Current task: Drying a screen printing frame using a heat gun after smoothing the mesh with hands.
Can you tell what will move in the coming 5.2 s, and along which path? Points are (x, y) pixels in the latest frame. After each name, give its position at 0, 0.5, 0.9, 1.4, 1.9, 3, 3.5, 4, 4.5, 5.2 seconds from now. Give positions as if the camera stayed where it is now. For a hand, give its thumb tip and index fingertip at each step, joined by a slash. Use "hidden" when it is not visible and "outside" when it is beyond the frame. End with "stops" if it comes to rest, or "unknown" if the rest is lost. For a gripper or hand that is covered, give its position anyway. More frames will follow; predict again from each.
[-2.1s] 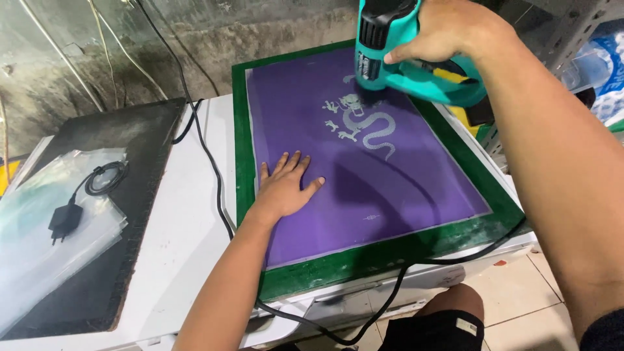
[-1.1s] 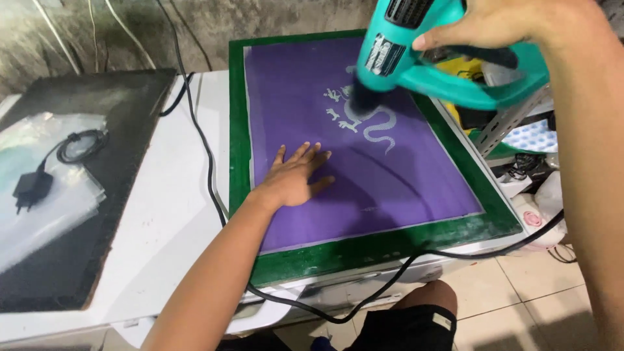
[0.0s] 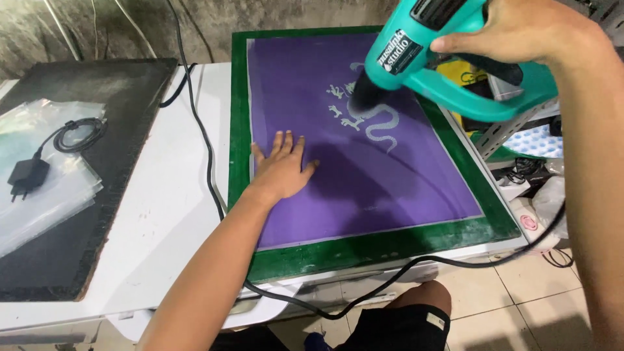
teal heat gun: (441, 53) (401, 51) (426, 58) (464, 79) (491, 94) (142, 151) (171, 157) (170, 180) (145, 178) (137, 183)
left hand: (319, 162)/(302, 137) (332, 172)/(320, 145) (328, 169)/(311, 142) (327, 167)/(310, 142) (363, 207)/(358, 172) (97, 231)/(123, 214) (120, 217)/(146, 223) (135, 214)/(125, 225) (110, 204)/(96, 206) (328, 226)/(317, 189)
right hand: (435, 47)/(458, 8) (394, 56)/(452, 22) (420, 70)/(489, 58) (456, 87)/(533, 77) (496, 98)/(510, 99) (115, 183)/(165, 157) (139, 183)/(181, 170) (151, 204)/(169, 204) (116, 267)/(136, 235) (344, 251)/(347, 246)

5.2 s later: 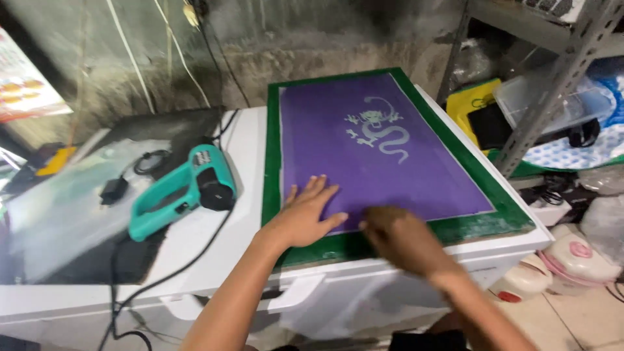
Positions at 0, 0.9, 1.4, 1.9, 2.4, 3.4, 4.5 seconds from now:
left hand: (343, 212)/(335, 186) (356, 236)/(338, 212) (369, 236)/(354, 211) (368, 231)/(362, 212) (364, 237)/(363, 217) (321, 256)/(323, 233) (313, 248)/(322, 237)
right hand: (358, 229)/(361, 228) (426, 213)/(422, 202) (418, 231)/(402, 218) (387, 231)/(372, 213) (395, 233)/(386, 217) (391, 233)/(383, 214) (388, 235)/(382, 216)

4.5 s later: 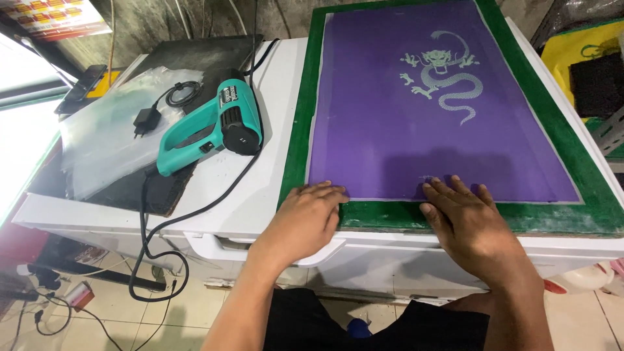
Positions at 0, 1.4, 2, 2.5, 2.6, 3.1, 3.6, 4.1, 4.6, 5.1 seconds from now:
left hand: (335, 210)/(348, 199) (402, 223)/(390, 183) (404, 225)/(388, 183) (402, 215)/(389, 186) (403, 201)/(394, 182) (398, 140)/(391, 114) (422, 132)/(422, 108) (424, 122)/(414, 89) (346, 100)/(327, 81) (456, 136)/(455, 111)
right hand: (427, 210)/(424, 186) (419, 211)/(418, 188) (417, 213)/(418, 189) (418, 208)/(416, 191) (422, 202)/(414, 188) (471, 136)/(483, 122) (440, 123)/(432, 116) (467, 96)/(466, 88) (545, 104)/(561, 86) (459, 96)/(449, 90)

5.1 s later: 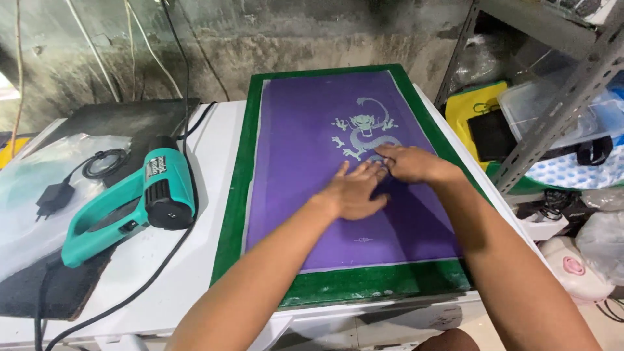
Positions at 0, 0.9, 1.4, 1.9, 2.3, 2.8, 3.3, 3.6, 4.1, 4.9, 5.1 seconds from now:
green screen printing frame with purple mesh: (345, 162) (345, 162) (345, 162) (345, 162) (345, 162) (351, 166) (353, 181) (355, 196) (355, 215) (351, 238) (352, 236)
left hand: (387, 197)/(384, 172) (416, 210)/(408, 182) (340, 158)/(327, 142) (387, 187)/(385, 163) (341, 175)/(330, 154) (329, 190)/(319, 165) (328, 217)/(319, 185) (335, 245)/(321, 197) (340, 277)/(321, 220) (335, 309)/(317, 250) (345, 309)/(321, 250)
right hand: (386, 158)/(377, 151) (417, 158)/(422, 153) (426, 170)/(426, 157) (427, 170)/(427, 156) (428, 174)/(424, 159) (402, 196)/(407, 171) (409, 227)/(414, 197) (417, 257)/(418, 215) (426, 287)/(426, 238) (428, 325)/(429, 274) (406, 326)/(400, 272)

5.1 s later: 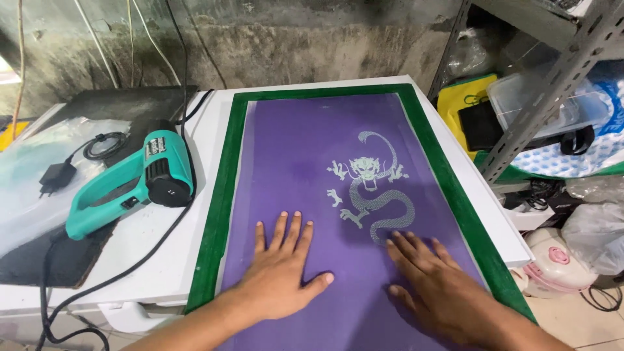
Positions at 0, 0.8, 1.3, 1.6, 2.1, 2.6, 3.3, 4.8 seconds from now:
left hand: (334, 274)/(312, 223) (330, 215)/(310, 176) (338, 221)/(339, 190) (315, 193)/(309, 168) (383, 280)/(371, 224) (339, 204)/(342, 172) (329, 193)/(331, 162) (331, 196)/(333, 163)
right hand: (390, 290)/(385, 243) (406, 211)/(408, 178) (379, 235)/(373, 202) (406, 208)/(405, 178) (381, 239)/(369, 205) (384, 224)/(368, 193) (391, 188)/(376, 165) (382, 200)/(373, 167)

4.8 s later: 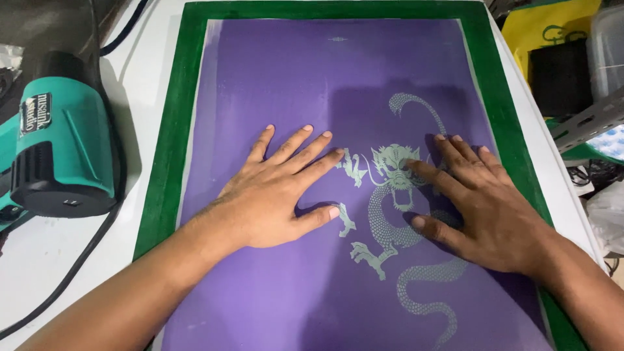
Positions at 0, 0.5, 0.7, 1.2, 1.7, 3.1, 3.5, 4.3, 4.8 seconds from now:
left hand: (337, 210)/(343, 151) (337, 211)/(343, 152) (337, 211)/(343, 152) (336, 211)/(343, 153) (337, 210)/(344, 153) outside/(386, 276) (269, 212)/(219, 145) (236, 156)/(177, 108) (283, 289)/(293, 217)
right hand: (416, 223)/(407, 163) (417, 225)/(416, 165) (417, 225)/(416, 157) (417, 224)/(415, 159) (417, 224)/(411, 169) (424, 252)/(396, 207) (520, 163)/(547, 137) (437, 258)/(466, 274) (353, 296)/(323, 255)

